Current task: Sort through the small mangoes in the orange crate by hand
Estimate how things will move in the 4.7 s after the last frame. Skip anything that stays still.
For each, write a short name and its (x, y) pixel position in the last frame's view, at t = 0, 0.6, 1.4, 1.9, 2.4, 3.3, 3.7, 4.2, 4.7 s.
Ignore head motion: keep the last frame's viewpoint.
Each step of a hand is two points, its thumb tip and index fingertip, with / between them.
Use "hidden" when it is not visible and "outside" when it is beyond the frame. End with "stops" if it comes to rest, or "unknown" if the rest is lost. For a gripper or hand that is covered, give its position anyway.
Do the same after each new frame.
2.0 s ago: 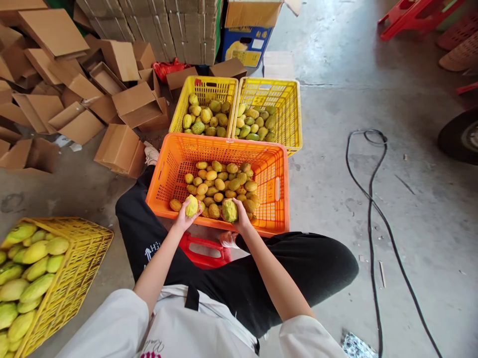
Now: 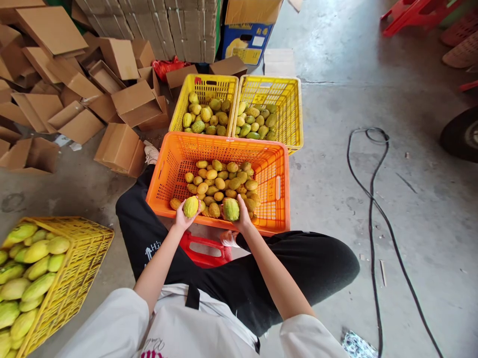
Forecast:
yellow mango: (190, 207) (190, 208) (191, 208) (191, 209) (191, 207) (263, 114) hidden hidden hidden
green mango: (232, 209) (229, 211) (231, 210) (228, 174) hidden hidden hidden hidden hidden
left hand: (188, 199)/(195, 194) (186, 196)/(193, 195) (187, 199)/(195, 196) (188, 198)/(196, 196) (188, 198)/(194, 196) (209, 172)/(212, 170) (198, 202)/(198, 200) (215, 193)/(214, 187) (227, 184)/(222, 177)
right hand: (235, 193)/(229, 200) (230, 199)/(226, 202) (232, 199)/(230, 201) (233, 169)/(228, 167) unknown

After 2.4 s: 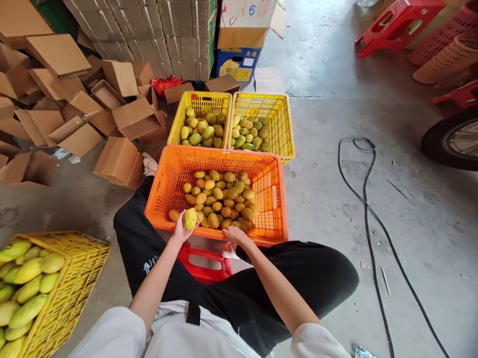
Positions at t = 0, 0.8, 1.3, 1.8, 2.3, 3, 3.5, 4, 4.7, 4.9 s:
yellow mango: (190, 219) (256, 130) hidden hidden hidden hidden hidden hidden hidden hidden
smooth yellow-green mango: hidden hidden hidden hidden (219, 190) (187, 220) (187, 221) (186, 216) (183, 210) (183, 209)
left hand: (187, 209)/(192, 208) (206, 185)/(210, 182) (197, 213)/(196, 211) (213, 203)/(212, 198) (225, 194)/(219, 187) (188, 220)/(183, 212) (189, 221)/(183, 213) (188, 217)/(182, 210) (189, 212)/(181, 203) (188, 211)/(181, 203)

